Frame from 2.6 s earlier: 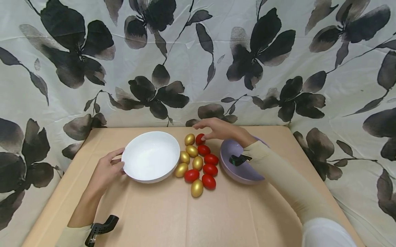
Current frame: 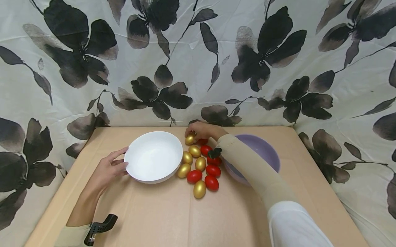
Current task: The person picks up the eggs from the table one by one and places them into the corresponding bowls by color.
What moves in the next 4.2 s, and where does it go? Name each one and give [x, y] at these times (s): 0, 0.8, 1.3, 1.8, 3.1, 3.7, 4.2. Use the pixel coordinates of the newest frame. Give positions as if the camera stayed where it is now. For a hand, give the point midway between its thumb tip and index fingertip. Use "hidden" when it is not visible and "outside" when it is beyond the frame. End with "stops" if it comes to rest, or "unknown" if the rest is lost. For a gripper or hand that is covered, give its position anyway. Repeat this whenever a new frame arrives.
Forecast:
gold egg: [190, 139] [188, 138] [188, 137] [187, 137] [176, 152] [171, 160] [167, 164]
right hand: [189, 140] [188, 138] [188, 137] [187, 138] [176, 152] [170, 161] [165, 165]

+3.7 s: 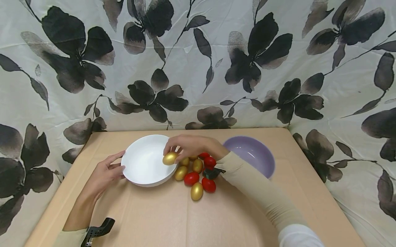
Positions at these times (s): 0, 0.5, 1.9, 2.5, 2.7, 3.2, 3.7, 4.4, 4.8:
gold egg: [170, 158] [166, 162] [157, 172] [154, 164] stops
right hand: [168, 161] [163, 165] [157, 173] [158, 166] [160, 162] [169, 152] [178, 149] [185, 149] [187, 151]

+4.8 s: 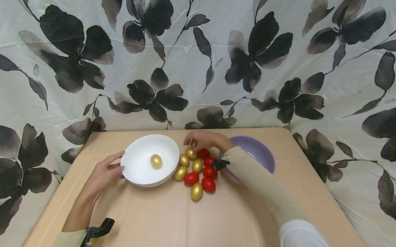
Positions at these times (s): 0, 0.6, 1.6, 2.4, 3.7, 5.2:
gold egg: [191, 154] [191, 154] [188, 156] [188, 152] [188, 147] [183, 149]
right hand: [188, 150] [187, 152] [186, 159] [187, 154] [186, 149] [181, 152]

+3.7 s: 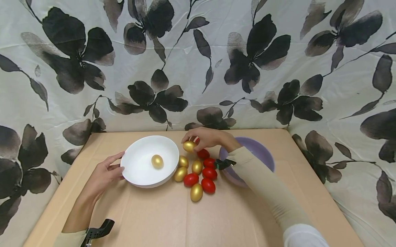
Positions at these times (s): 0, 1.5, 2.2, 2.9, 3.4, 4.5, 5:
gold egg: [189, 146] [184, 148] [178, 151] [171, 155] [169, 158] [164, 163] [163, 166]
right hand: [187, 148] [182, 151] [175, 154] [168, 158] [165, 161] [161, 166] [161, 167]

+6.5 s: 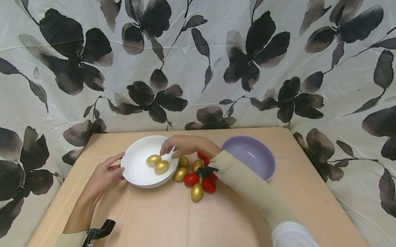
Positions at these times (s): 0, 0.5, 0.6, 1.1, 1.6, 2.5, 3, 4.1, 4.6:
right hand: [165, 158] [173, 155] [175, 155] [185, 156] [192, 160] [195, 167] stops

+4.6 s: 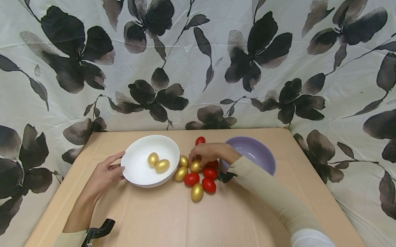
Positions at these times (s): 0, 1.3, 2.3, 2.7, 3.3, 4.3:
gold egg: [196, 166] [196, 161] [186, 160] [182, 160] [175, 159] [165, 164]
right hand: [194, 169] [194, 164] [184, 162] [179, 163] [172, 163] [163, 165]

